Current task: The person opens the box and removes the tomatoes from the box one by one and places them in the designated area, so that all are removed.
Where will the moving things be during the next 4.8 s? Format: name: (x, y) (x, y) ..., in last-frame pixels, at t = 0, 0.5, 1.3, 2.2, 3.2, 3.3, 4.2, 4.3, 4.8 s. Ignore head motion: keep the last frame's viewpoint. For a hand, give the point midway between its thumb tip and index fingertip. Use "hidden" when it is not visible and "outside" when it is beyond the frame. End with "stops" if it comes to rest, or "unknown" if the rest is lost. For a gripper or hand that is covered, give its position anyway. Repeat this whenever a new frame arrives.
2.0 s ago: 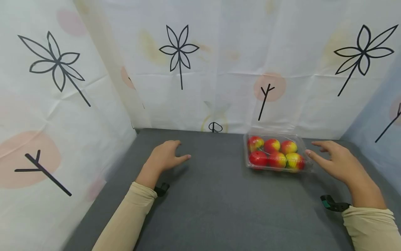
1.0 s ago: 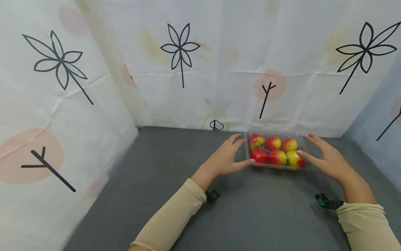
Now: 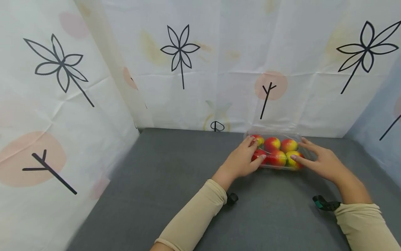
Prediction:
clear plastic clamshell box: (276, 151) (259, 150) (231, 149) stops
yellow-red tomato with green stem: (294, 160) (277, 158) (248, 157) stops
red tomato with yellow patch: (289, 146) (272, 145) (245, 144) stops
left hand: (261, 150) (242, 149) (214, 149) (213, 150) (213, 150) (213, 150) (203, 143) (202, 143) (200, 147)
right hand: (296, 151) (276, 151) (248, 149) unknown

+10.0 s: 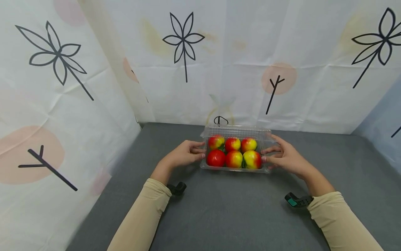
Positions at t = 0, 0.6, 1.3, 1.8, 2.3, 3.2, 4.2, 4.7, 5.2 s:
clear plastic clamshell box: (234, 152) (235, 154) (235, 154) (234, 157) (235, 163) (234, 171) stops
yellow-red tomato with green stem: (253, 160) (253, 163) (253, 162) (253, 166) (255, 172) (255, 182) stops
red tomato with yellow patch: (249, 145) (250, 147) (249, 147) (249, 150) (251, 156) (251, 163) stops
left hand: (205, 150) (205, 154) (205, 153) (204, 155) (204, 160) (204, 164) (213, 169) (214, 170) unknown
right hand: (265, 145) (266, 145) (265, 145) (263, 152) (263, 161) (262, 174) (250, 171) (250, 179) (252, 183)

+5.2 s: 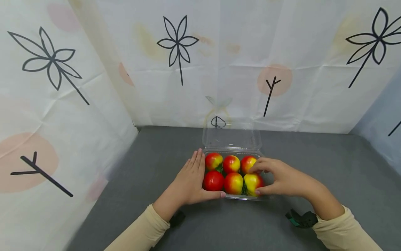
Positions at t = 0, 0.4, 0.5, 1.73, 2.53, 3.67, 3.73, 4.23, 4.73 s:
yellow-red tomato with green stem: (253, 184) (253, 184) (253, 184) (255, 182) (267, 168) (289, 156) (289, 157) (296, 157) (307, 155)
right hand: (251, 186) (250, 187) (250, 187) (253, 182) (268, 166) (292, 153) (293, 153) (300, 153) (313, 152)

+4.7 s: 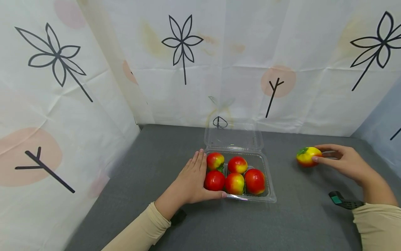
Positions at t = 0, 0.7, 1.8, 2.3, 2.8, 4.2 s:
yellow-red tomato with green stem: (309, 157) (316, 159) (320, 160) (323, 160) (326, 160) (331, 167)
right hand: (315, 154) (324, 154) (330, 156) (332, 155) (336, 154) (334, 149)

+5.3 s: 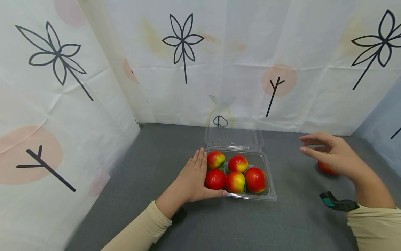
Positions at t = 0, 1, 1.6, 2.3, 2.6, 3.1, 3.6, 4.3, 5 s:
red tomato with yellow patch: (256, 180) (256, 180) (256, 180) (256, 180) (255, 180) (255, 179) (255, 177) (265, 166) (286, 155)
right hand: (302, 146) (266, 163) (255, 171) (251, 178) (251, 181) (251, 182) (252, 180) (266, 167) (286, 155)

